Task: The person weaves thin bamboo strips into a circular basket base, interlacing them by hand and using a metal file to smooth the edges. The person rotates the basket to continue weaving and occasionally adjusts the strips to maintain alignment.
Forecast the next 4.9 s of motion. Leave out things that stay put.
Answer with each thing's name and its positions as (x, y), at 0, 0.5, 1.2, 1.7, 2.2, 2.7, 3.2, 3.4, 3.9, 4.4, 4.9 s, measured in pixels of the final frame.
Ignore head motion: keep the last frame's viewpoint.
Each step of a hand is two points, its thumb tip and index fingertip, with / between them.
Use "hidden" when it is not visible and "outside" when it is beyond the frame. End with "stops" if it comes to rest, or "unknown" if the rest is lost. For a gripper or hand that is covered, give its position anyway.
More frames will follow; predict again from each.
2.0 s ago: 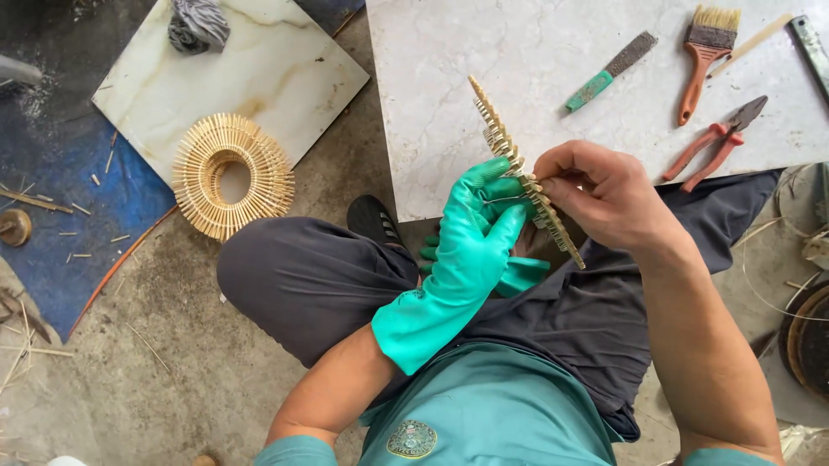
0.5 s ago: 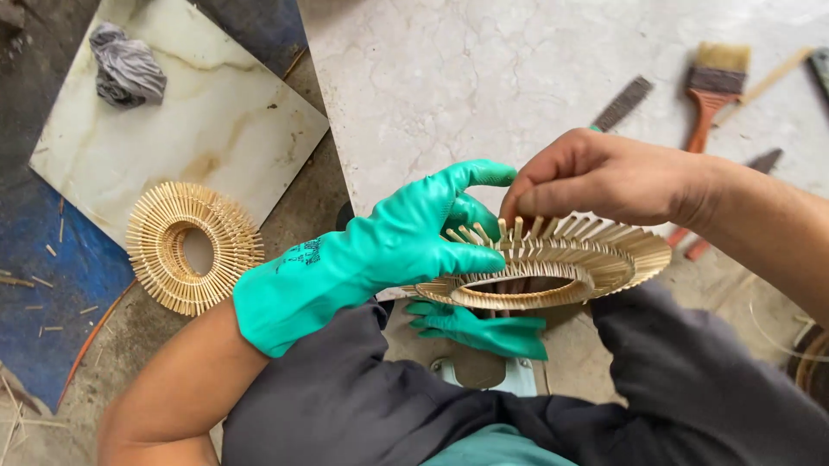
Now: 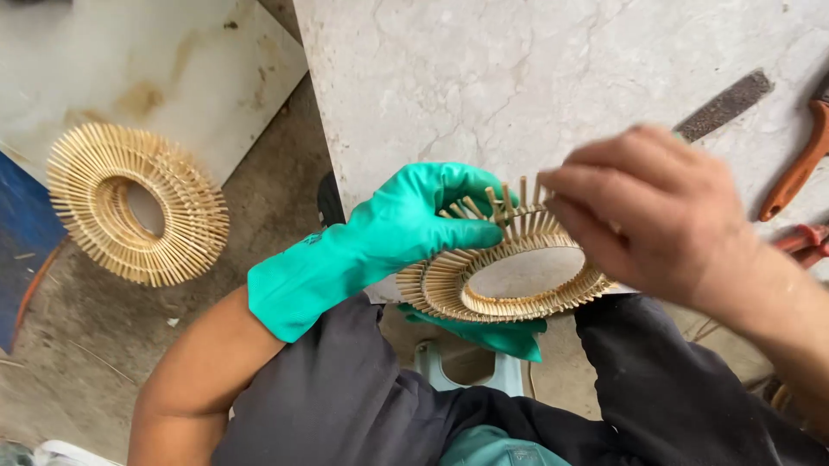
woven bamboo ring: (512, 263) (509, 274) (524, 273) (530, 269) (530, 266) (525, 265) (526, 265) (526, 263) (508, 264) (515, 266) (521, 265)
left hand: (491, 237)/(506, 202) (489, 258)/(511, 222) (511, 253)/(535, 221) (507, 251)/(531, 223) (505, 252)/(530, 222) (504, 249)/(524, 219) (501, 248)/(526, 217) (503, 247)/(526, 216) (508, 245)/(526, 214) (508, 247)/(529, 219) (500, 244)/(524, 217)
right hand: (545, 209)/(540, 176) (521, 239)/(507, 220) (537, 232)/(531, 217) (550, 243)/(532, 221) (542, 233)/(525, 219) (532, 226)/(524, 217) (541, 235)/(521, 218) (541, 229)/(526, 213) (531, 226)/(497, 209) (546, 232)/(532, 219) (532, 233)/(511, 210)

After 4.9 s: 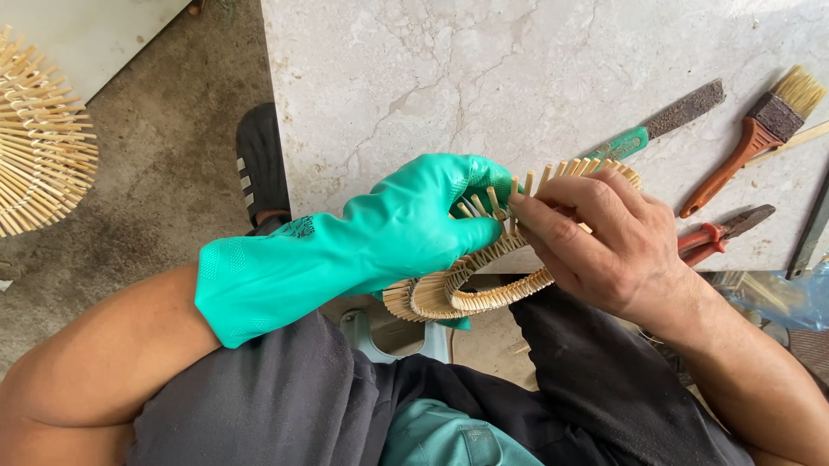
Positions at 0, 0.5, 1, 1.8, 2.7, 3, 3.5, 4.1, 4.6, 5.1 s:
woven bamboo ring: (510, 252) (512, 251) (512, 249) (516, 242) (523, 228) (517, 225) stops
left hand: (488, 227)/(512, 200) (492, 231)/(516, 203) (492, 228)/(510, 193) (480, 210)/(493, 184) (468, 198)/(478, 176) (468, 196)/(479, 175) (470, 200)/(482, 181) stops
right hand: (526, 219)/(517, 194) (533, 212)/(533, 196) (524, 220)/(522, 198) (518, 193)/(514, 175) (515, 187)/(504, 163) (515, 188)/(501, 163) (490, 185)/(495, 163) (490, 187)/(495, 169) (496, 187)/(498, 168) (499, 188)/(501, 168)

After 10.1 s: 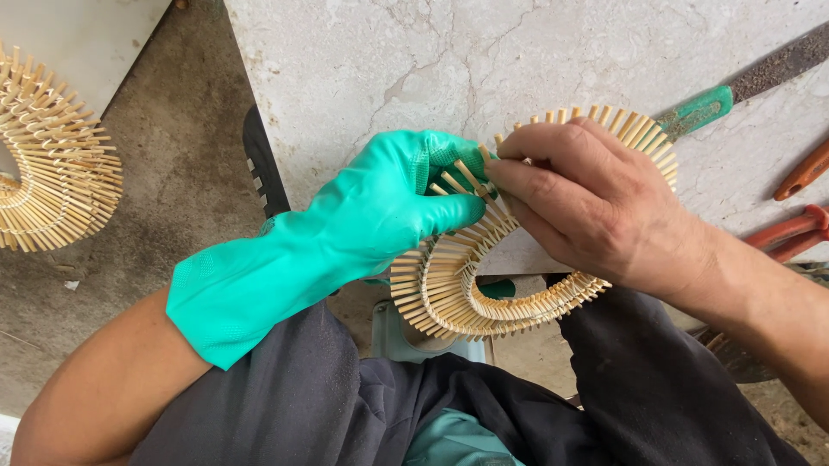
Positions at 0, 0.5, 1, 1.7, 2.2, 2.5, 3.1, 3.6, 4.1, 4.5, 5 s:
right hand: (506, 193)/(495, 167) (514, 190)/(498, 168) (499, 181)/(499, 160) (505, 176)/(504, 161) (507, 185)/(496, 168) (526, 189)/(497, 162) (510, 176)/(501, 161) (505, 188)/(497, 165) (509, 180)/(502, 157) (504, 180)/(499, 163) (507, 187)/(492, 166)

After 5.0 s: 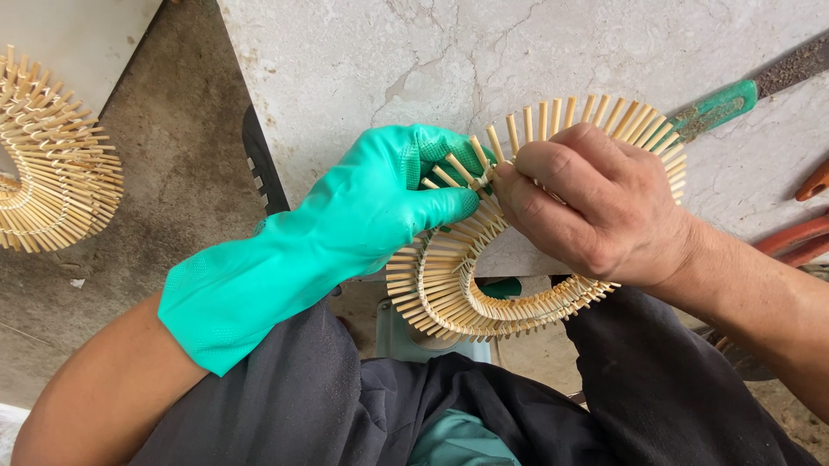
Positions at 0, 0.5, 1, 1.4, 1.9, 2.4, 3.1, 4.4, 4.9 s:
woven bamboo ring: (531, 225) (534, 233) (533, 248) (532, 247) (530, 244) (532, 243) (541, 244) (519, 246) (525, 245)
left hand: (468, 207)/(486, 180) (484, 221)/(507, 187) (490, 233)/(515, 185) (485, 231)/(510, 192) (485, 232)/(514, 184) (487, 230)/(511, 181) (486, 220)/(512, 172) (484, 213)/(511, 174) (485, 213)/(506, 175)
right hand: (513, 190)/(497, 170) (531, 201)/(529, 180) (542, 210)/(537, 192) (542, 196)/(543, 177) (548, 211)/(527, 192) (563, 224)/(524, 176) (590, 245)/(543, 184) (512, 225)/(506, 205) (523, 208)/(526, 211)

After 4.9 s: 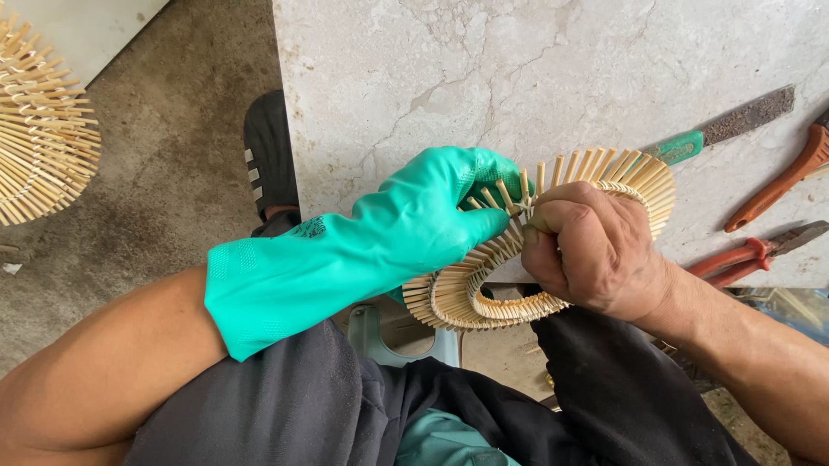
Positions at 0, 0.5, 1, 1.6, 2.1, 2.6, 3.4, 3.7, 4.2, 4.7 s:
woven bamboo ring: (534, 246) (532, 237) (536, 224) (596, 241) (485, 193) (491, 220) (517, 228) (511, 221) (510, 176) (480, 170)
left hand: (499, 217)/(518, 186) (486, 206)/(506, 178) (464, 182)/(482, 147) (381, 89)/outside (403, 121)/(389, 63) (471, 94)/(479, 76) (447, 123)/(463, 105) (409, 122)/(420, 103) (370, 178)/(379, 128) (411, 211)/(414, 199)
right hand: (534, 215)/(542, 215) (529, 229)/(539, 212) (516, 289)/(545, 248) (698, 278)/(637, 249) (603, 208)/(618, 176) (595, 213)/(618, 172) (618, 204)/(660, 169) (496, 272)/(496, 222) (521, 276)/(478, 235) (621, 312)/(624, 293)

